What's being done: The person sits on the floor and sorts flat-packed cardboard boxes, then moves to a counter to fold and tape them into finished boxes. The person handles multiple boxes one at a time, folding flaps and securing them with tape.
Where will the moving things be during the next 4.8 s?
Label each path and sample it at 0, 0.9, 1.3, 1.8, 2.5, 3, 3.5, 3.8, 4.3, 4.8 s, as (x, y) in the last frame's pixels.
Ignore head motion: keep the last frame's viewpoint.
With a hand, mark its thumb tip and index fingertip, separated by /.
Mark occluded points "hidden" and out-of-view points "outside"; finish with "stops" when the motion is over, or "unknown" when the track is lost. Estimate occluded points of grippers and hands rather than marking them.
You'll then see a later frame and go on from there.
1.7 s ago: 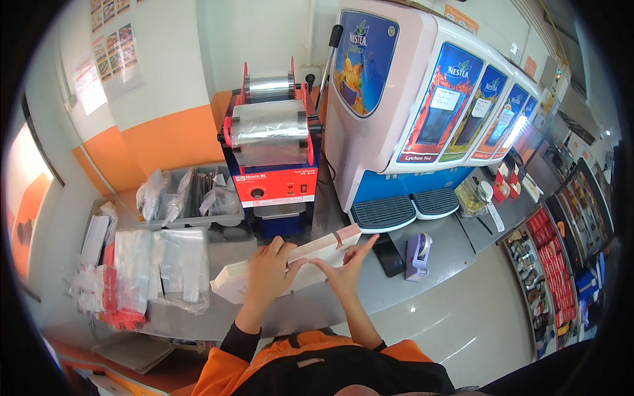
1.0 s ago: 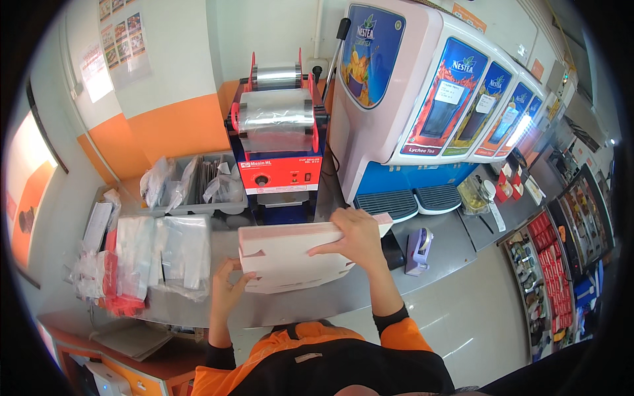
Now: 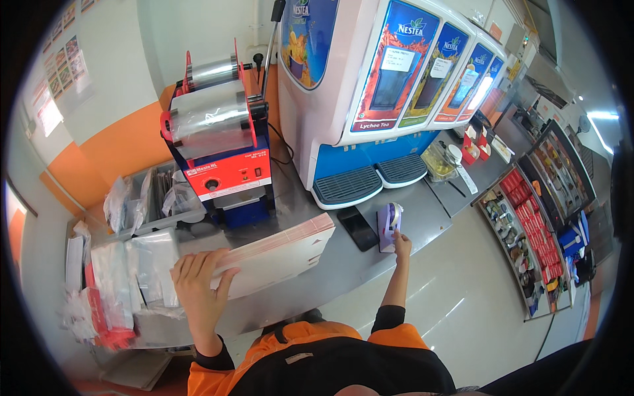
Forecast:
stack of flat white box blanks with red edges: (266, 262) (263, 263) (260, 264) (250, 267) (248, 267) (249, 267) (252, 265) (255, 269) (259, 259) (284, 305)
left hand: (236, 270)/(223, 255) (232, 271)/(218, 256) (235, 271)/(222, 255) (242, 267)/(229, 244) (246, 271)/(242, 249) (248, 271)/(246, 252) (248, 273)/(246, 254) (253, 278)/(252, 261) (261, 265)/(246, 251) (274, 325)/(262, 311)
right hand: (396, 231)/(395, 237) (392, 252)/(390, 257) (384, 250)/(384, 255) (262, 256)/(258, 248) (256, 265)/(254, 260) (258, 267)/(256, 268) (261, 271)/(260, 273) (263, 274)/(263, 277) (286, 265)/(305, 266) (329, 285)/(323, 275)

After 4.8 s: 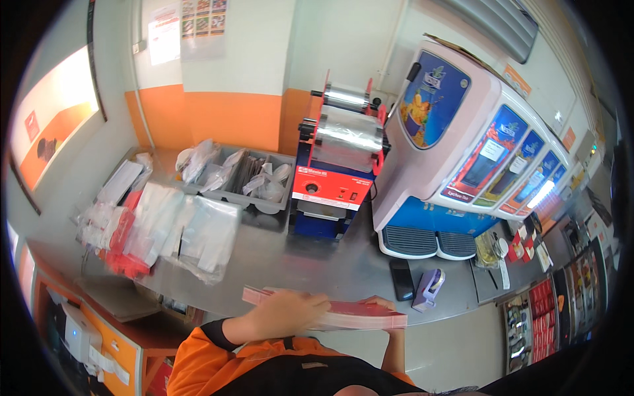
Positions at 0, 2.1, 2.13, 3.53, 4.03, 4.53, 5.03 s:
stack of flat white box blanks with red edges: (327, 312) hidden hidden hidden (312, 315) stops
stack of flat white box blanks with printed logo: hidden outside outside outside outside (274, 323) (312, 262)
left hand: (320, 321)/(316, 305) outside outside outside outside (236, 379)/(216, 370) (255, 291)/(241, 273)
right hand: (367, 313)/(365, 303) outside outside outside outside (336, 331)/(331, 315) (349, 283)/(353, 268)

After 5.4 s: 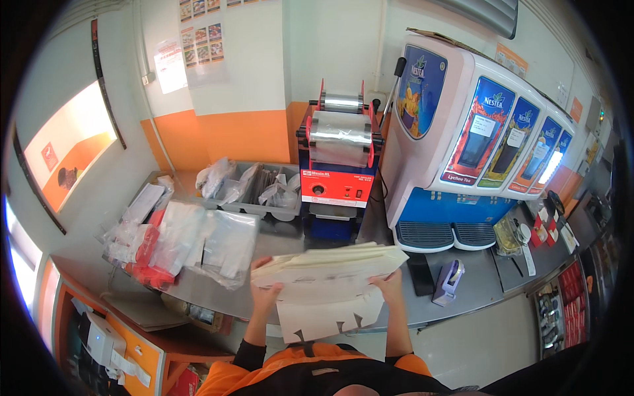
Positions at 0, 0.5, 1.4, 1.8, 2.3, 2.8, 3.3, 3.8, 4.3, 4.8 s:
stack of flat white box blanks with printed logo: (327, 272) (324, 261) (331, 263) (344, 258) (348, 260) (347, 256) (346, 254) (340, 244) (331, 250) (341, 265)
left hand: (286, 283)/(265, 257) (287, 272)/(259, 244) (286, 272)/(271, 245) (307, 257)/(305, 241) (305, 257)/(302, 242) (303, 253)/(300, 238) (308, 254)/(305, 237) (323, 251)/(321, 236) (321, 257)/(323, 236) (320, 263)/(308, 249)
right hand: (367, 278)/(377, 258) (363, 268)/(383, 244) (363, 266)/(376, 251) (432, 265)/(439, 263) (451, 290)/(446, 295) (445, 310)/(440, 313) (436, 313)/(434, 319) (353, 250)/(352, 233) (329, 252)/(353, 222) (350, 271)/(399, 260)

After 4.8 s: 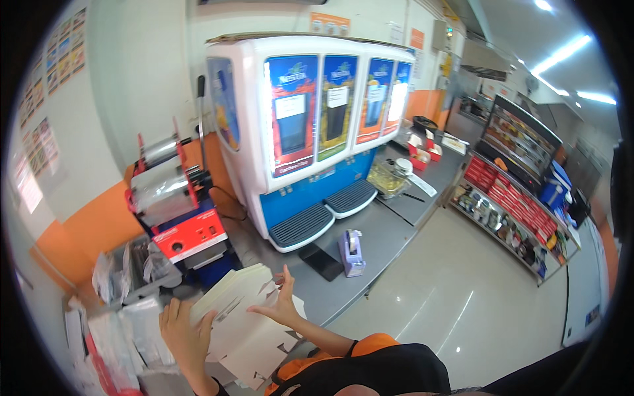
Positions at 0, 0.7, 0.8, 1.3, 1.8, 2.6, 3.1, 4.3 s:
stack of flat white box blanks with printed logo: (233, 307) (232, 317) (242, 319) (244, 308) (252, 310) (252, 309) (254, 310) (222, 310)
left hand: (214, 316)/(196, 310) (185, 348)/(169, 338) (187, 345)/(172, 336) (227, 318)/(212, 303) (224, 319)/(208, 304) (220, 313)/(205, 301) (222, 314)/(206, 300) (223, 312)/(214, 289)
right hand: (254, 301)/(289, 268) (252, 307)/(249, 276) (248, 314)/(240, 286) (253, 293)/(256, 271) (369, 257)/(373, 261) (366, 275)/(361, 277) (360, 277)/(357, 280) (227, 292)/(238, 255)

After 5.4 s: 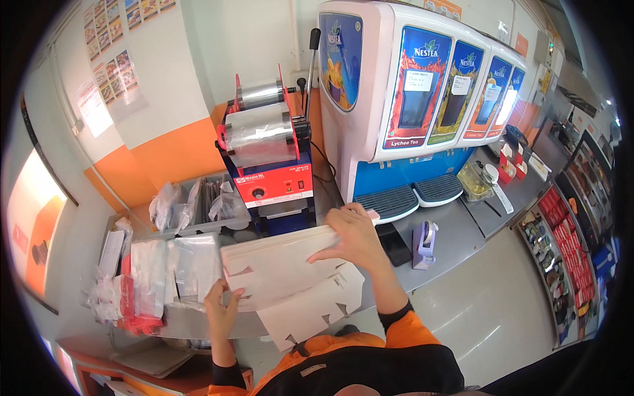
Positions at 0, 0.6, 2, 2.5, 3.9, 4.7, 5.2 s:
stack of flat white box blanks with printed logo: (289, 262) (300, 264) (304, 251) (294, 250) (296, 266) (306, 269) (311, 266)
left hand: (243, 291)/(235, 285) (272, 268)/(258, 255) (269, 256)/(258, 246) (279, 254)/(269, 237) (254, 287)/(235, 279) (278, 287)/(269, 274) (278, 280)/(267, 268)
right hand: (315, 260)/(330, 229) (406, 230)/(413, 229) (419, 263)/(417, 267) (285, 249)/(282, 238) (328, 271)/(343, 254) (372, 239)/(385, 226) (435, 251)/(431, 255)

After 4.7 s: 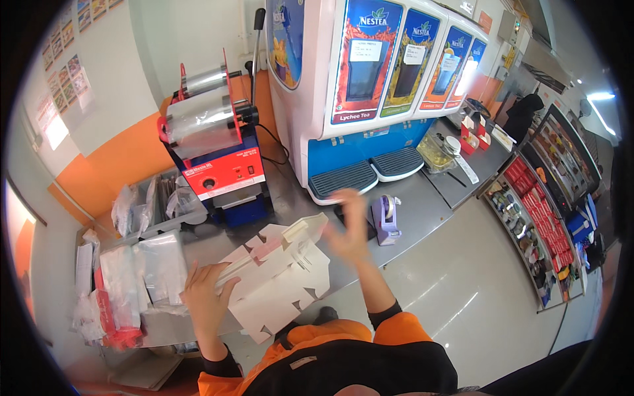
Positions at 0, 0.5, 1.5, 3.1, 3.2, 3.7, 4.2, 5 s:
stack of flat white box blanks with printed logo: (266, 257) (271, 254) (261, 253) (250, 255) (251, 251) (266, 267) (263, 271) (270, 274)
left hand: (239, 279)/(228, 267) (239, 271)/(225, 260) (238, 268)/(225, 252) (238, 272)/(229, 256) (242, 270)/(229, 256) (222, 304)/(205, 284) (215, 289)/(219, 293) (250, 308)/(248, 321)
right hand: (331, 219)/(343, 205) (403, 227)/(399, 231) (363, 239)/(361, 237) (245, 265)/(267, 224) (257, 268)/(283, 231) (315, 251)/(331, 219) (298, 235)/(313, 224) (304, 239)/(316, 232)

